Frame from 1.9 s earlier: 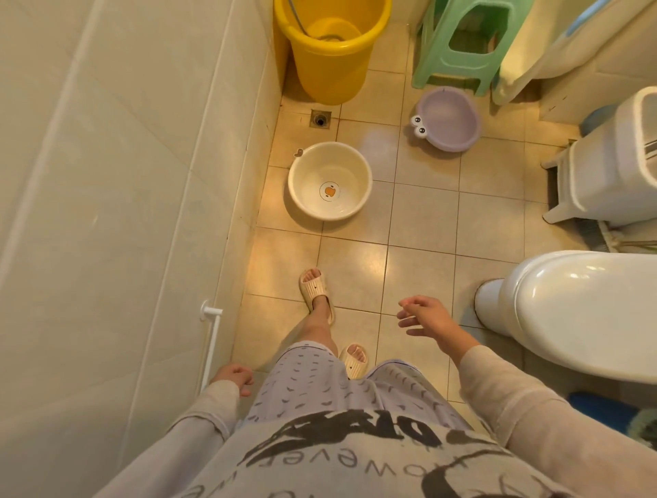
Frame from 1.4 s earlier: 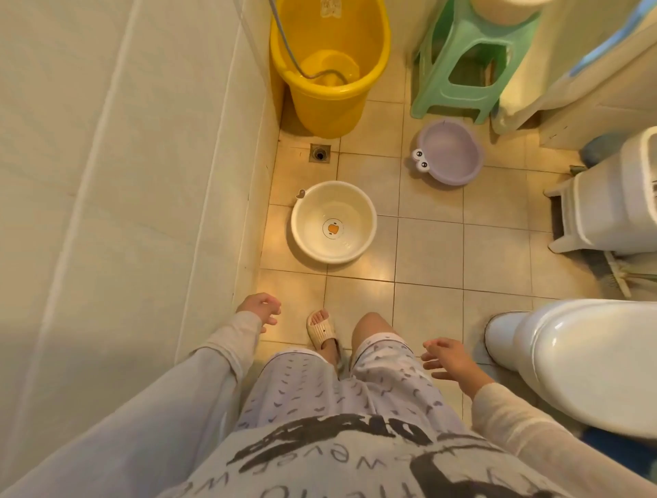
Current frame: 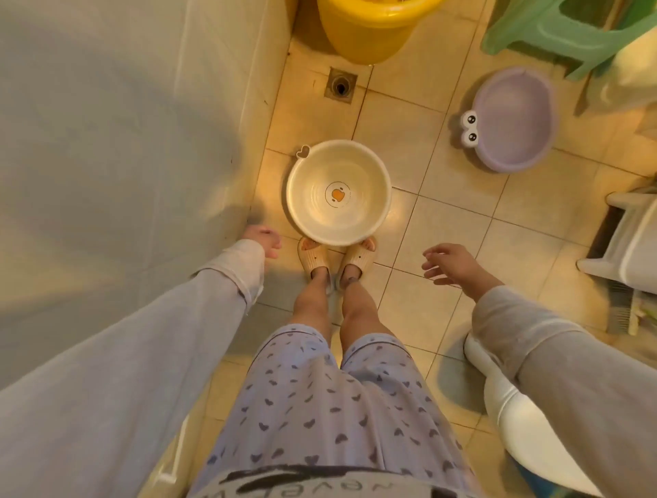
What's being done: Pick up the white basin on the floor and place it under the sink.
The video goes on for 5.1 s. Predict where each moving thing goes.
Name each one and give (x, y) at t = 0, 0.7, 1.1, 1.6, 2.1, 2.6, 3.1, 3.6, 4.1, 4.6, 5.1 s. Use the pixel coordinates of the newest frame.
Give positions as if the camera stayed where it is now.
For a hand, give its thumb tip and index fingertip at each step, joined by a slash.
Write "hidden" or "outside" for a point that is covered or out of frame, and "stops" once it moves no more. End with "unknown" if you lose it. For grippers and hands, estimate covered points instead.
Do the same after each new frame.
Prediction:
white basin with duck print: (338, 192) (340, 189) (343, 195) (349, 218) (367, 240) (436, 261) (429, 376) outside outside outside outside
left hand: (276, 238)/(282, 239) (297, 195)/(287, 193) (295, 201)/(288, 201) (276, 217)/(268, 218) (260, 231)/(257, 215) (339, 199)/(340, 188) (437, 266)/(450, 277) (434, 461)/(437, 449) outside outside outside
right hand: (429, 256)/(423, 257) (385, 195)/(397, 187) (394, 209)/(395, 202) (424, 224)/(426, 219) (475, 258)/(465, 248) (530, 331)/(525, 320) (417, 467)/(416, 469) outside outside outside outside

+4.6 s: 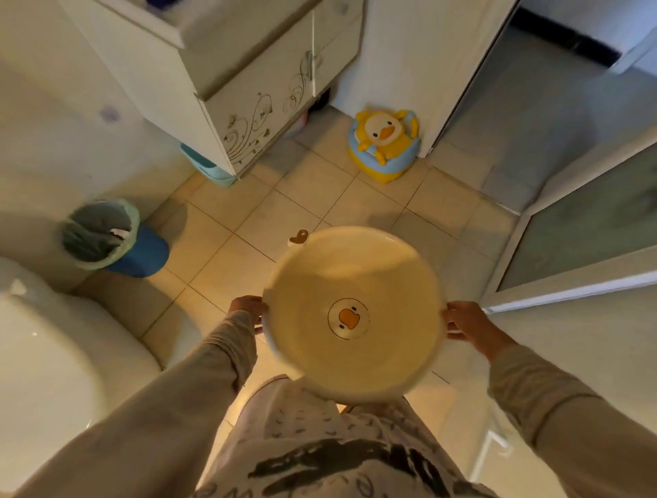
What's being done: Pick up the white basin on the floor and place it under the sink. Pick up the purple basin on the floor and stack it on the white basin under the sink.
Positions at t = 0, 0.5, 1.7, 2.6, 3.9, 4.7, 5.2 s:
white basin with duck print: (353, 313) (375, 236) (370, 150) (353, 175) (283, 177) stops
left hand: (267, 314)/(269, 302) (302, 224)/(301, 219) (327, 173)/(321, 174) (330, 202)/(323, 208) (288, 196)/(288, 202) (353, 195)/(355, 194) (364, 188)/(361, 186)
right hand: (441, 314)/(434, 311) (458, 233)/(452, 233) (415, 102)/(410, 109) (379, 136)/(372, 136) (322, 154)/(319, 154) (415, 113)/(413, 119) (381, 92)/(376, 103)

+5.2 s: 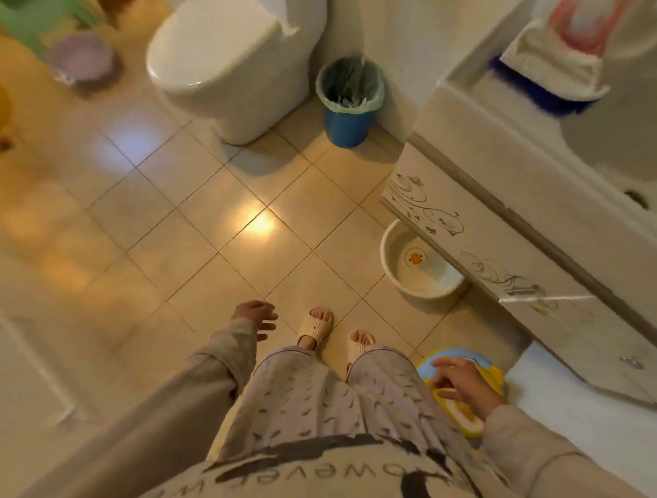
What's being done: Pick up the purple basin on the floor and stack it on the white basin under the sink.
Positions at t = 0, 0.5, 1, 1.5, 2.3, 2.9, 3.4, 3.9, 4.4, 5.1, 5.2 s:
left hand: (270, 311)/(276, 309) (236, 442)/(242, 436) (169, 358)/(179, 358) (77, 259)/(85, 255) (13, 196)/(12, 190) outside outside outside outside (43, 56)/(44, 64) (53, 58)/(50, 64)
right hand: (443, 379)/(435, 371) (382, 287)/(373, 285) (311, 250)/(303, 250) (262, 202)/(259, 204) (113, 78)/(110, 81) (73, 33)/(73, 38) outside outside outside (105, 50)/(119, 53) (111, 56)/(128, 58)

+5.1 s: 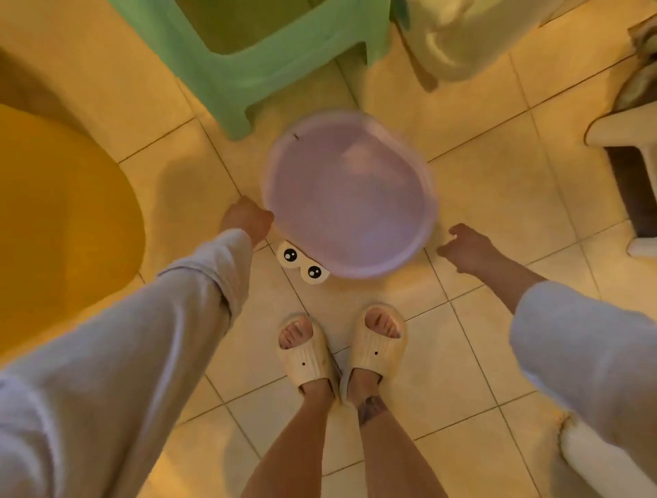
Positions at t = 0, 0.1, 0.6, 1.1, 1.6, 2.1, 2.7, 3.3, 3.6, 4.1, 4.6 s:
purple basin with cartoon eyes: (350, 195) (350, 193) (365, 240) hidden hidden hidden outside outside outside outside outside
left hand: (265, 215)/(252, 216) (273, 196)/(253, 190) (255, 257)/(254, 253) unknown
right hand: (434, 247)/(448, 235) (424, 236)/(445, 224) (486, 271)/(484, 249) unknown

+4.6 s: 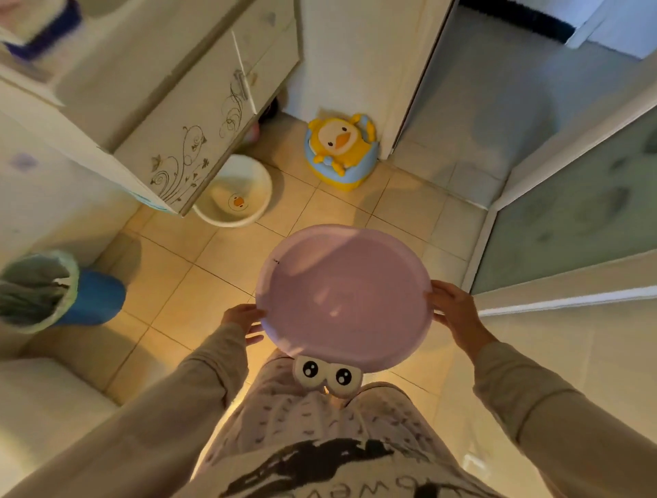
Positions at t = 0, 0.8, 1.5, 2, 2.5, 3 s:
purple basin with cartoon eyes: (344, 299) (301, 164) (304, 147) (303, 188) (237, 181) (232, 188)
left hand: (266, 315)/(263, 308) (243, 195)/(239, 196) (285, 190)/(283, 203) (287, 219)/(287, 229) (233, 210)/(234, 213) (227, 212)/(219, 225)
right hand: (424, 294)/(424, 282) (359, 140)/(359, 136) (329, 105)/(323, 107) (324, 158)/(322, 158) unknown

